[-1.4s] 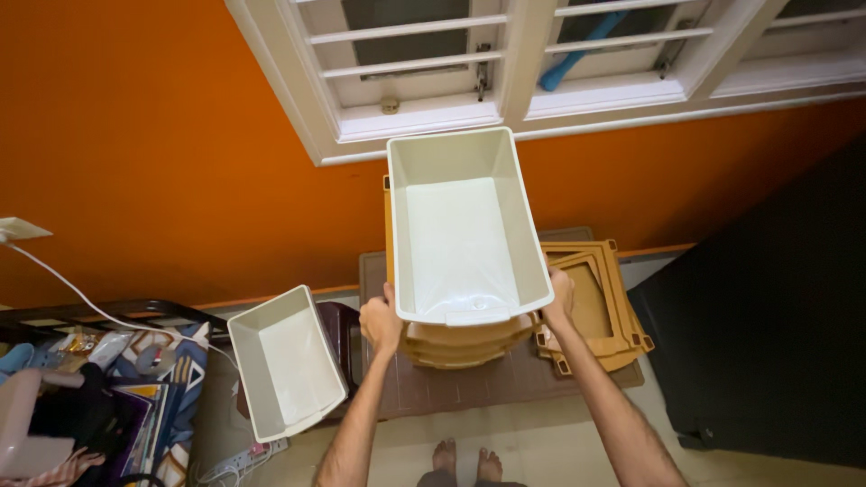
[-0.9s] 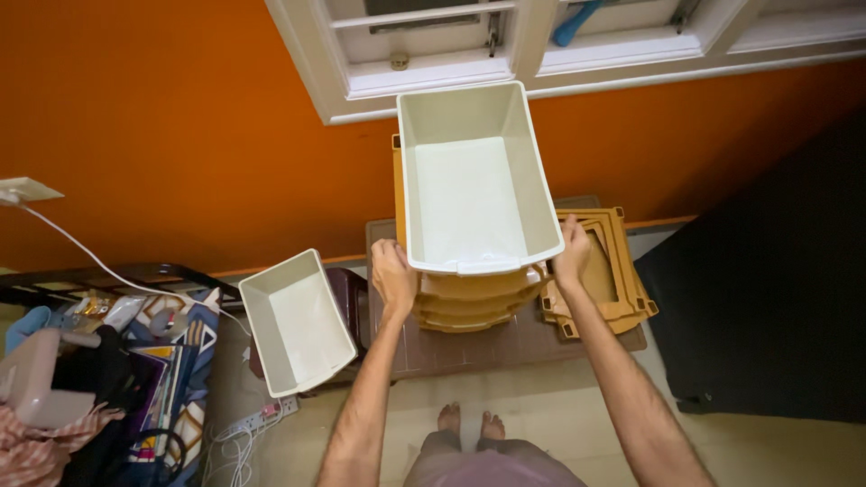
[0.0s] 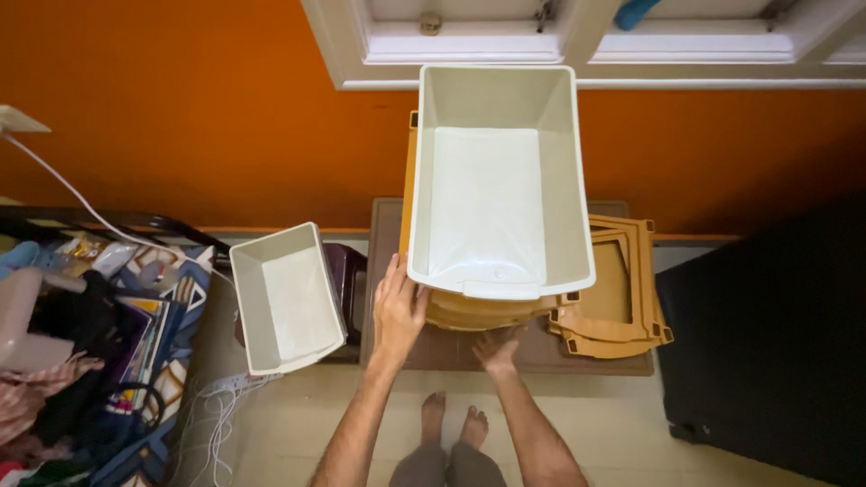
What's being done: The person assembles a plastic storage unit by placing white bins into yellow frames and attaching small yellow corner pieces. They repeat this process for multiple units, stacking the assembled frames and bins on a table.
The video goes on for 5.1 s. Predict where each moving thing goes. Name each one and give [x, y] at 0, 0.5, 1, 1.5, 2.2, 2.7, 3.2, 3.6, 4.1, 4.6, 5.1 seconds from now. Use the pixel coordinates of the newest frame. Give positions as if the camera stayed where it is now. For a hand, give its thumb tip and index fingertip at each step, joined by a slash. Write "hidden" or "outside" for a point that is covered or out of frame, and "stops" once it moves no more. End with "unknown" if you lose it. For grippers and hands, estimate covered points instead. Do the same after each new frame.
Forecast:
left hand: [424, 287]/[418, 264] [424, 290]/[419, 267] [429, 284]/[424, 265] [431, 282]/[425, 258] [439, 282]/[433, 258] [453, 276]/[414, 238] unknown
right hand: [533, 325]/[500, 322] [534, 315]/[502, 297] [527, 321]/[495, 317] [561, 321]/[518, 315] [612, 339]/[571, 330] [732, 352]/[707, 350] outside unknown

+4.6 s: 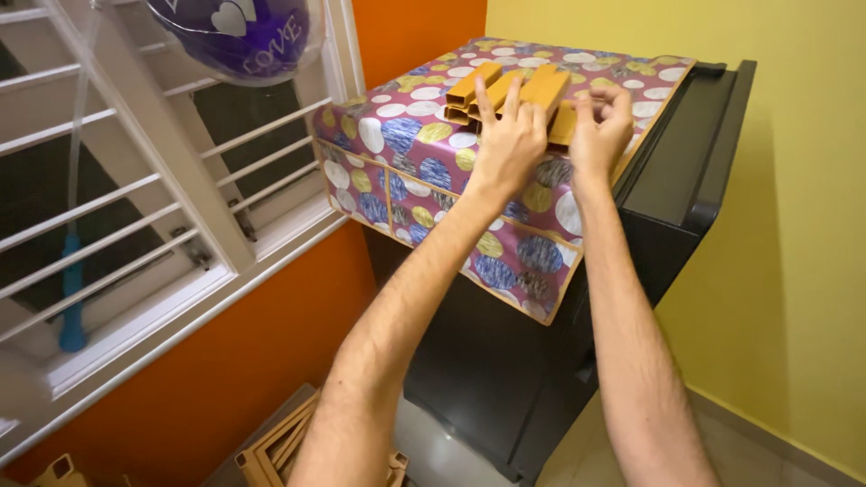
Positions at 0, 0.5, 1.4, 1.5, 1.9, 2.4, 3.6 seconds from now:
yellow plastic corner post: [543, 91] [377, 139] [17, 431] [2, 441] [63, 444] [69, 456] [3, 483]
left hand: [528, 125]/[528, 112] [377, 194]/[373, 187] [17, 481]/outside outside outside outside outside
right hand: [585, 94]/[593, 93] [559, 91]/[567, 96] [80, 376]/[82, 356] [64, 391]/[73, 366] [101, 408]/[117, 380] [83, 437]/[95, 408] [21, 485]/outside

